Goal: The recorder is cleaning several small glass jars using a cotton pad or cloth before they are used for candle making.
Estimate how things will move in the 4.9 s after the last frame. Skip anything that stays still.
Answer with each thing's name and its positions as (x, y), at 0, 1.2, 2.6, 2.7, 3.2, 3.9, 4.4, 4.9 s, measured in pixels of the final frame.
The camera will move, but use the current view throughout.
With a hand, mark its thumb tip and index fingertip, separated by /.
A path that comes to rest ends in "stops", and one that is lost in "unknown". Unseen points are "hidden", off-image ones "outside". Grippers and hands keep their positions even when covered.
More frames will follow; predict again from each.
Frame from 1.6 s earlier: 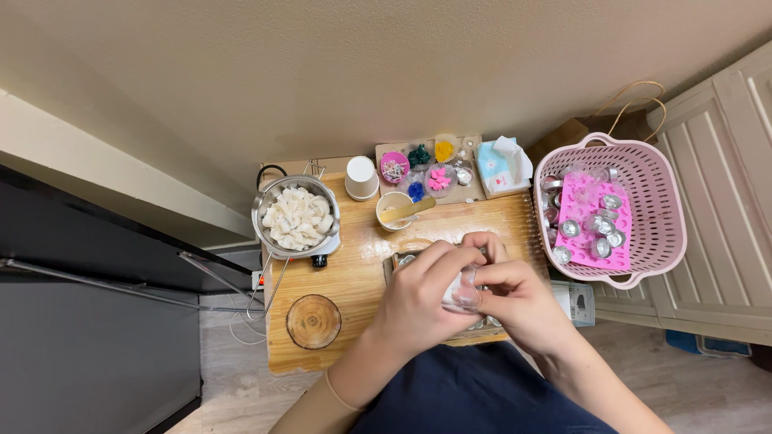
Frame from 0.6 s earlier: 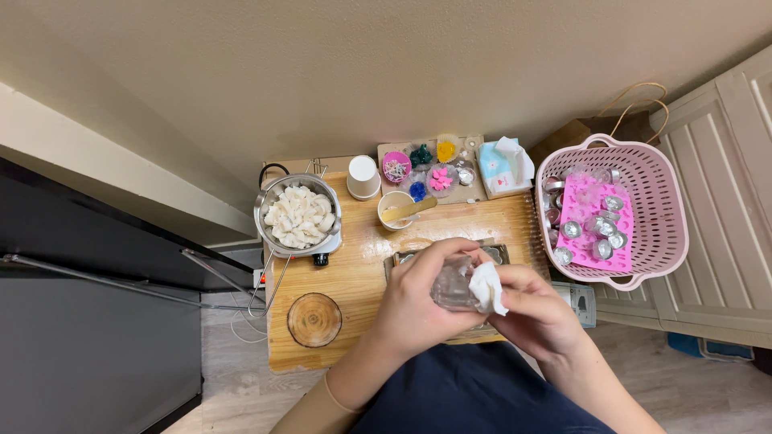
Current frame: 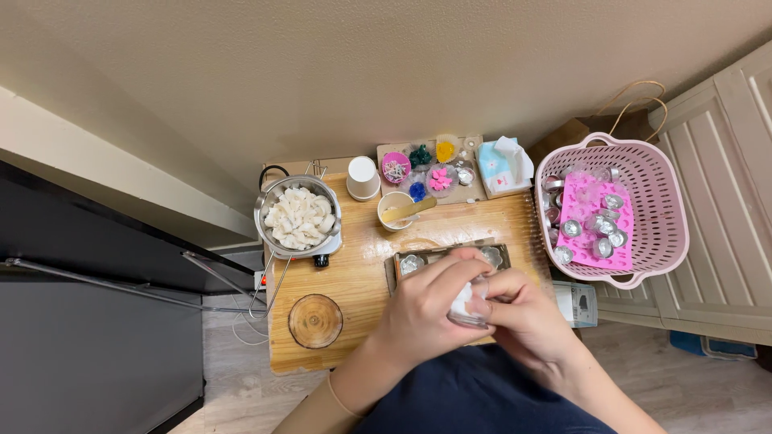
white wiping tissue: (462, 304) (449, 290) (457, 293) (462, 292) (454, 292) (489, 277) (486, 286) (460, 293)
small scalloped glass jar: (469, 301) (458, 290) (465, 293) (467, 293) (461, 294) (454, 281) (448, 269) (448, 277)
left hand: (496, 320)/(485, 271) (475, 307)/(473, 257) (485, 310)/(475, 267) (488, 307)/(476, 268) (478, 313)/(471, 264) (474, 308)/(468, 264) (467, 290)/(451, 241) (470, 296)/(449, 251)
right hand: (474, 307)/(466, 302) (462, 303)/(456, 293) (468, 307)/(458, 297) (475, 302)/(464, 294) (466, 303)/(456, 288) (504, 286)/(480, 279) (489, 287)/(488, 267) (472, 308)/(459, 287)

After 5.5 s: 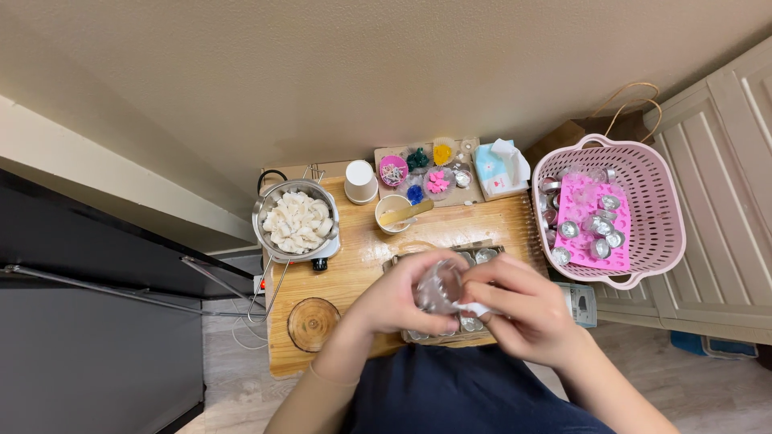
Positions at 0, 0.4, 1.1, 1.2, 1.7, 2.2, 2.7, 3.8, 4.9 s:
white wiping tissue: (472, 309) (522, 265) (496, 295) (516, 281) (467, 298) (471, 310) (493, 284) (490, 290) (465, 282)
small scalloped glass jar: (439, 287) (434, 272) (442, 277) (442, 278) (447, 285) (447, 284) (453, 281) (441, 260) (445, 271)
left hand: (456, 330)/(467, 277) (458, 309)/(455, 280) (463, 296)/(448, 257) (462, 287)/(443, 251) (448, 278)/(446, 260) (459, 288)/(443, 267) (474, 308)/(462, 250) (468, 274)/(444, 255) (473, 294)/(451, 283)
right hand: (475, 303)/(466, 288) (511, 266)/(504, 253) (498, 297)/(491, 277) (515, 288)/(508, 268) (479, 310)/(465, 288) (475, 309)/(457, 300) (511, 281)/(485, 272) (506, 295)/(476, 295) (458, 287)/(454, 272)

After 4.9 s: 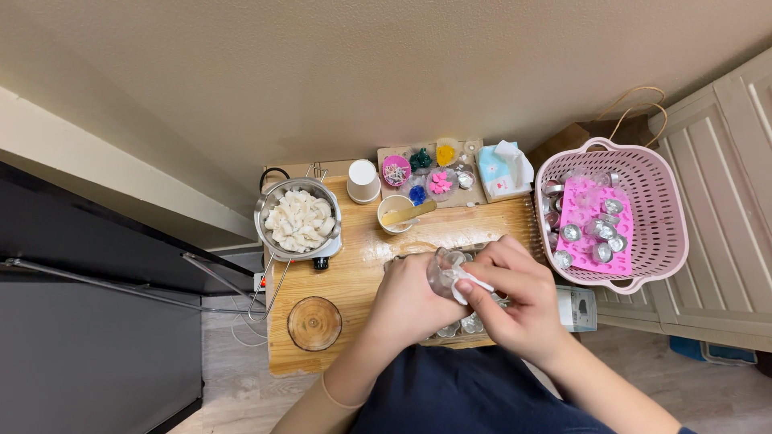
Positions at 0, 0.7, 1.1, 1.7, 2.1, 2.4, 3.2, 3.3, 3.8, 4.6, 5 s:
white wiping tissue: (468, 283) (471, 281) (487, 275) (494, 265) (476, 287) (475, 301) (510, 281) (499, 289) (529, 280) (528, 263) (467, 264)
small scalloped glass jar: (448, 272) (450, 271) (457, 276) (451, 277) (446, 279) (448, 283) (453, 277) (454, 279) (449, 283) (434, 261) (440, 269)
left hand: (475, 295)/(453, 284) (464, 287)/(438, 277) (478, 306)/(461, 276) (467, 311)/(460, 284) (478, 306)/(451, 272) (469, 307)/(454, 278) (473, 306)/(462, 271) (480, 311)/(464, 271) (474, 298)/(457, 256) (443, 278)/(432, 252) (447, 286)/(435, 255)
right hand: (461, 288)/(457, 273) (456, 293)/(460, 282) (470, 285)/(469, 279) (501, 267)/(477, 260) (479, 293)/(468, 269) (464, 313)/(456, 294) (488, 295)/(488, 265) (484, 301)/(486, 267) (517, 284)/(525, 266) (527, 272)/(527, 257) (474, 268)/(461, 265)

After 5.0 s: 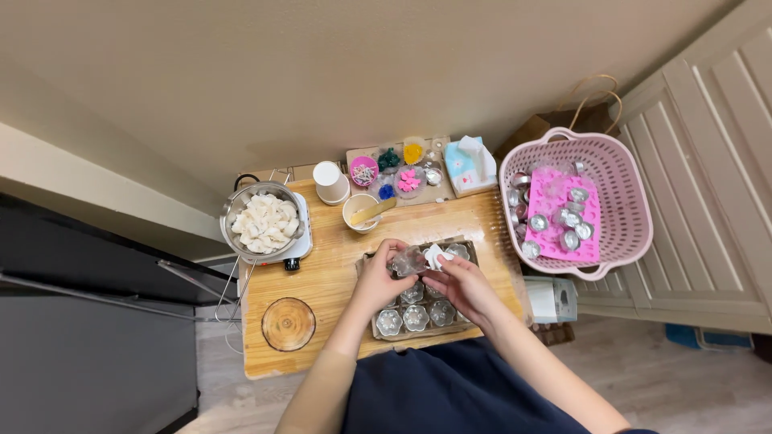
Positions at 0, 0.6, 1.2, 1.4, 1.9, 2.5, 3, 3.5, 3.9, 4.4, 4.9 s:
white wiping tissue: (435, 256) (471, 250) (473, 251) (474, 253) (472, 253) (476, 245) (486, 245) (480, 243) (477, 262) (479, 252) (481, 285)
small scalloped glass jar: (407, 262) (408, 268) hidden hidden hidden (411, 286) stops
small scalloped glass jar: (429, 258) (429, 258) (429, 258) (429, 258) (428, 265) (467, 273) (484, 285) (495, 287) (487, 291) (482, 289) (500, 320)
left hand: (415, 278)/(403, 248) (409, 284)/(398, 256) (420, 272)/(405, 254) (426, 272)/(406, 258) (431, 274)/(410, 263) (470, 276)/(445, 244) (475, 279)/(453, 245) (483, 284)/(466, 246) (468, 287)/(453, 278) (468, 275)/(447, 263) (484, 328)/(469, 310)
right hand: (441, 259)/(430, 257) (473, 255)/(463, 257) (478, 255)/(469, 259) (479, 254)/(471, 259) (478, 253)/(468, 257) (489, 246)/(473, 247) (492, 253)/(489, 237) (477, 262)/(473, 252) (472, 271)/(470, 258) (470, 265)/(469, 257) (485, 285)/(471, 271)

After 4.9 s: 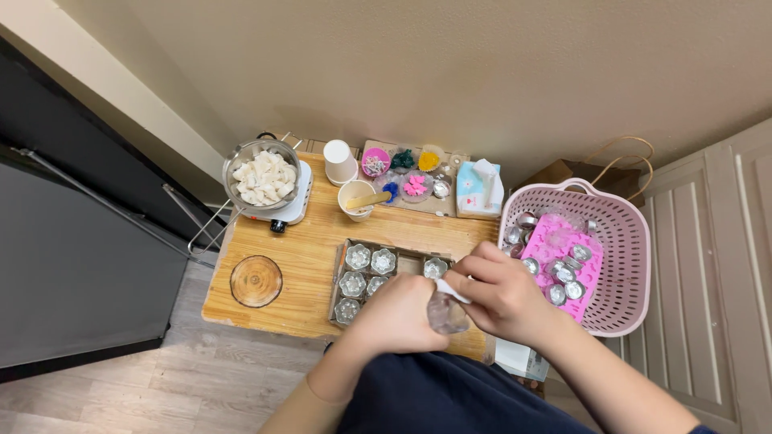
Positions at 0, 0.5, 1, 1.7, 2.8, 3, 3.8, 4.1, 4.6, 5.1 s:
white wiping tissue: (451, 289) (450, 263) (450, 265) (465, 272) (449, 288) (440, 291) (454, 283) (444, 281) (447, 282) (470, 248)
small scalloped glass jar: (448, 312) (443, 285) (446, 290) (458, 295) (446, 313) (436, 318) (453, 309) (447, 310) stops
left hand: (443, 334)/(435, 313) (451, 288)/(433, 270) (453, 307)/(433, 283) (464, 300)/(449, 287) (446, 333)/(440, 313) (418, 355)/(432, 330) (448, 337)/(445, 318) (457, 356)/(463, 314) (451, 332)/(450, 311) (465, 348)/(462, 314)
right hand: (457, 291)/(445, 271) (456, 275)/(449, 255) (450, 286)/(451, 272) (467, 275)/(469, 260) (452, 294)/(449, 276) (443, 304)/(438, 288) (454, 291)/(451, 274) (446, 298)/(441, 282) (453, 290)/(446, 275) (470, 264)/(459, 253)

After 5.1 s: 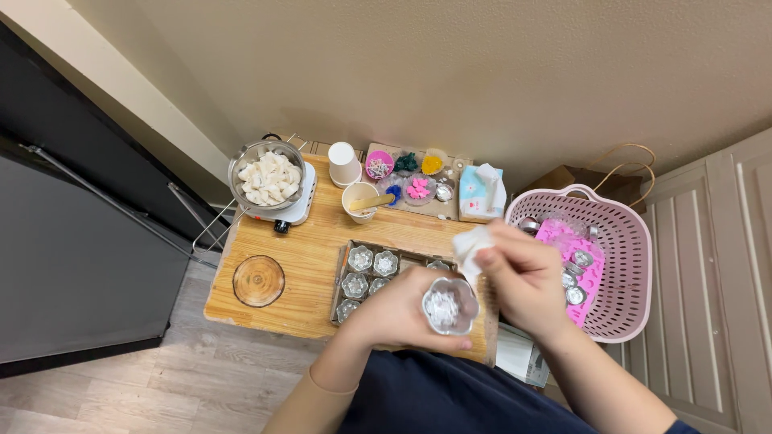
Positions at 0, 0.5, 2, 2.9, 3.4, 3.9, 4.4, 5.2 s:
white wiping tissue: (472, 250) (452, 286) (477, 306) (461, 277) (454, 303) (454, 306) (454, 309) (470, 313)
small scalloped glass jar: (449, 306) (448, 299) (467, 300) (436, 295) (445, 305) (447, 299) (459, 306) (465, 308)
left hand: (466, 349)/(463, 315) (468, 335)/(460, 290) (466, 300)/(460, 280) (465, 310)/(447, 279) (465, 310)/(454, 282) (449, 293)/(441, 280) (461, 301)/(451, 288) (475, 316)/(462, 294)
right hand: (471, 265)/(460, 254) (490, 321)/(460, 284) (484, 297)/(469, 303) (469, 286)/(466, 271) (463, 315)/(469, 299) (463, 311)/(463, 309) (457, 312)/(454, 322) (479, 312)/(479, 325)

